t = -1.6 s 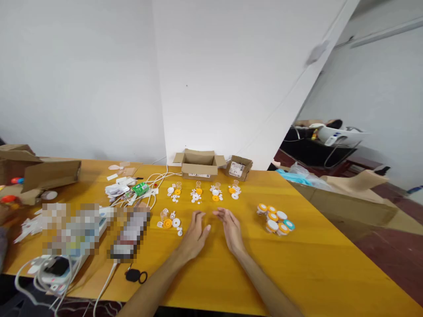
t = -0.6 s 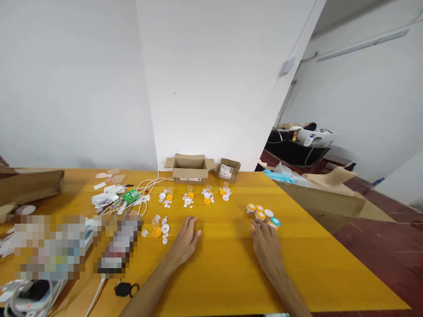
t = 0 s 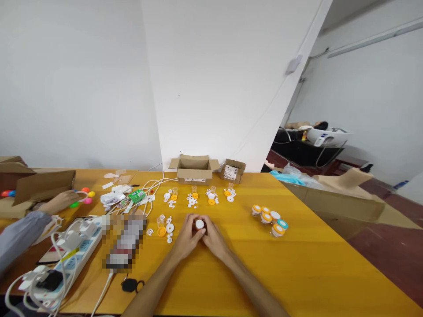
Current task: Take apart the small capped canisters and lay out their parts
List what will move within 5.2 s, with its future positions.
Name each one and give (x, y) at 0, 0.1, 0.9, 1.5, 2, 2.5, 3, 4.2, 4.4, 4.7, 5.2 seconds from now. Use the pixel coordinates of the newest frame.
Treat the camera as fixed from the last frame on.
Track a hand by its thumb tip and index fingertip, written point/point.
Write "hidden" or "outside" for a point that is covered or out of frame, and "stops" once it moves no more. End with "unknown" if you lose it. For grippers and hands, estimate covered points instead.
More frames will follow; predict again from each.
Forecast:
small canister's orange cap: (200, 225) (201, 226) (206, 227) (207, 227) (206, 228) (209, 226) (207, 228) (211, 223) stops
clear plastic canister cup: hidden hidden hidden (201, 226) (202, 225) (203, 224) hidden (197, 219) (196, 217) stops
white round cap insert: (200, 224) (201, 224) (207, 227) (208, 227) (207, 228) (211, 226) (209, 228) hidden hidden hidden hidden
left hand: (205, 231)/(203, 219) (203, 229)/(201, 218) (201, 222)/(201, 232) (202, 225)/(203, 221) (202, 222)/(201, 230) (203, 223)/(204, 219) (202, 216)/(201, 231) (198, 216)/(198, 220) (198, 215)/(197, 217) (197, 216)/(197, 215) (196, 217)/(194, 215)
right hand: (200, 232)/(197, 223) (199, 230)/(197, 222) (201, 230)/(200, 226) (202, 232)/(203, 225) (203, 233)/(202, 226) (205, 230)/(204, 223) (206, 232)/(202, 226) (207, 226)/(207, 221) stops

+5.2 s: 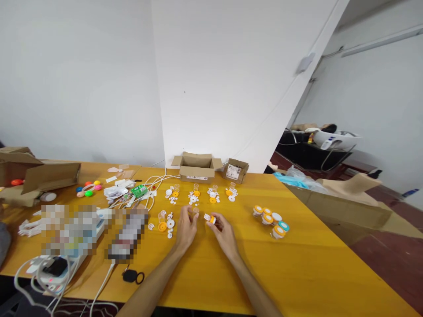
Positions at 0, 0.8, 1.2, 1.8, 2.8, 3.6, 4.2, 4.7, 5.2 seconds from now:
small canister's orange cap: (212, 220) (207, 226) (206, 226) (207, 227) (199, 236) stops
white plastic inner mechanism: (207, 217) (201, 223) (201, 223) (200, 223) (201, 219) (206, 224) (209, 223) stops
left hand: (196, 214)/(194, 211) (206, 222)/(206, 225) (205, 223)/(206, 225) (203, 221)/(205, 224) (203, 220)/(203, 218) (210, 226)/(211, 221) (208, 224)/(211, 222) (192, 220)/(199, 216) (199, 221)/(203, 222)
right hand: (207, 221)/(208, 216) (205, 228)/(202, 224) (204, 229)/(201, 225) (204, 229)/(200, 225) (206, 224)/(204, 222) (209, 220)/(209, 231) (211, 220)/(207, 231) (213, 218)/(209, 226) (213, 219)/(210, 222)

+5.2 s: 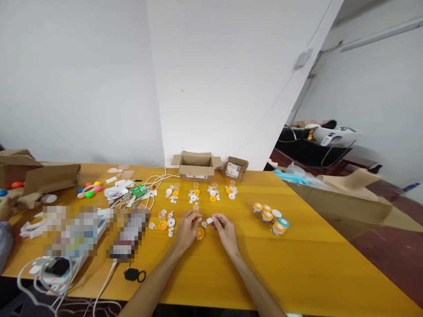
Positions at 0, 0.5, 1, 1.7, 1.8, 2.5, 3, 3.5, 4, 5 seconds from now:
small canister's orange cap: (200, 233) (200, 233) (200, 233) (200, 233) (200, 233) (200, 231) (202, 229) (204, 226) (203, 225) (213, 222)
white plastic inner mechanism: (210, 220) (204, 220) (206, 221) (207, 216) (205, 216) (202, 215) (202, 215) (202, 215) (202, 215) hidden
left hand: (199, 220)/(203, 220) (204, 219)/(204, 220) (208, 222)/(208, 224) (193, 217)/(199, 216) (192, 218)/(198, 218) (190, 219)/(197, 217) (197, 220)/(202, 223) (203, 232)/(209, 225) (207, 229)/(205, 223) (205, 232)/(203, 221)
right hand: (213, 217)/(210, 220) (207, 220)/(206, 220) (209, 219)/(208, 230) (209, 215)/(207, 222) (206, 216)/(205, 221) (199, 232)/(196, 231) (202, 233)/(196, 227) (204, 223)/(203, 225) (202, 226)/(202, 224) (212, 221)/(205, 220)

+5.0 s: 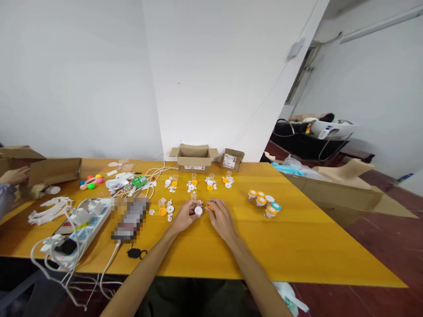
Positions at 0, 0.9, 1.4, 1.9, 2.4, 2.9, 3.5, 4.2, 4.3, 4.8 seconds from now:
left hand: (202, 217)/(200, 207) (202, 215)/(201, 210) (199, 213)/(200, 208) (200, 214)/(203, 207) (200, 220)/(201, 216) (198, 215)/(199, 207) (201, 216)/(200, 205) (194, 209)/(196, 207) (195, 208)/(196, 207) (200, 210)/(199, 209)
right hand: (209, 207)/(202, 206) (205, 210)/(200, 212) (207, 209)/(206, 212) (201, 210)/(193, 211) (199, 210)/(193, 212) (203, 209)/(198, 212) (198, 211)/(195, 212) (200, 209)/(197, 213) (200, 209)/(196, 212) (198, 211)/(194, 208)

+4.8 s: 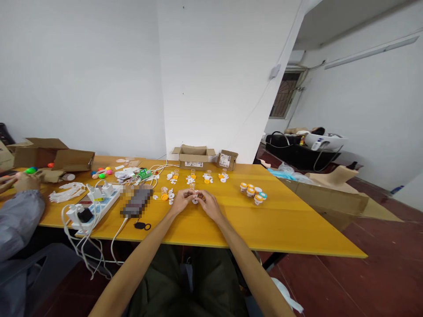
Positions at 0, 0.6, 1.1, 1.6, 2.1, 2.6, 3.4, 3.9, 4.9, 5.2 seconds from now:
small canister with orange and white cap: (243, 187) (243, 187) (243, 187) (243, 187) (243, 187) (243, 187) (242, 187) (233, 194) (217, 195) (208, 192)
left hand: (198, 196)/(197, 196) (193, 193)/(195, 195) (190, 197)/(194, 197) (197, 202)/(197, 199) (192, 204)/(196, 200) (193, 201)/(196, 192) (198, 202)/(199, 191) (206, 201)/(210, 199) (204, 202)/(208, 196) (203, 197)/(206, 195)
right hand: (196, 198)/(192, 196) (201, 196)/(196, 196) (201, 197)/(197, 199) (202, 198)/(197, 198) (203, 197)/(197, 197) (217, 191)/(211, 189) (244, 191)/(239, 190) (232, 196)/(229, 194) (211, 195)/(213, 194) (205, 192)/(205, 190)

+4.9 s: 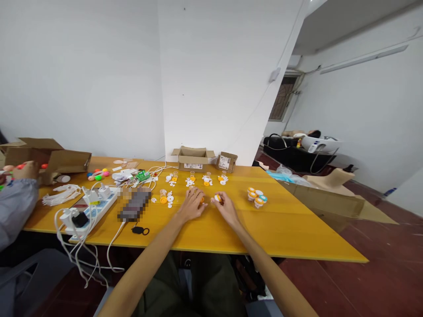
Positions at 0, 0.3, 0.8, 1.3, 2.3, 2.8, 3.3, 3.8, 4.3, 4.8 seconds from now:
small canister with orange and white cap: (217, 198) (208, 195) (198, 189) (206, 194) (208, 199) (208, 199) (207, 202) (207, 201) (203, 198) (191, 189)
left hand: (204, 205)/(207, 198) (202, 200)/(206, 198) (196, 193)/(198, 189) (202, 198)/(204, 196) (203, 197)/(202, 204) (206, 200)/(209, 196) (204, 198)/(203, 203) (205, 200)/(206, 201) (208, 204)/(206, 199) (195, 187)/(194, 187)
right hand: (211, 198)/(213, 196) (205, 195)/(205, 193) (205, 209)/(200, 203) (208, 196)/(208, 190) (205, 202)/(206, 200) (205, 202)/(209, 198) (203, 205)/(205, 199) (203, 205)/(205, 200) (203, 203)/(203, 199) (199, 198)/(200, 187)

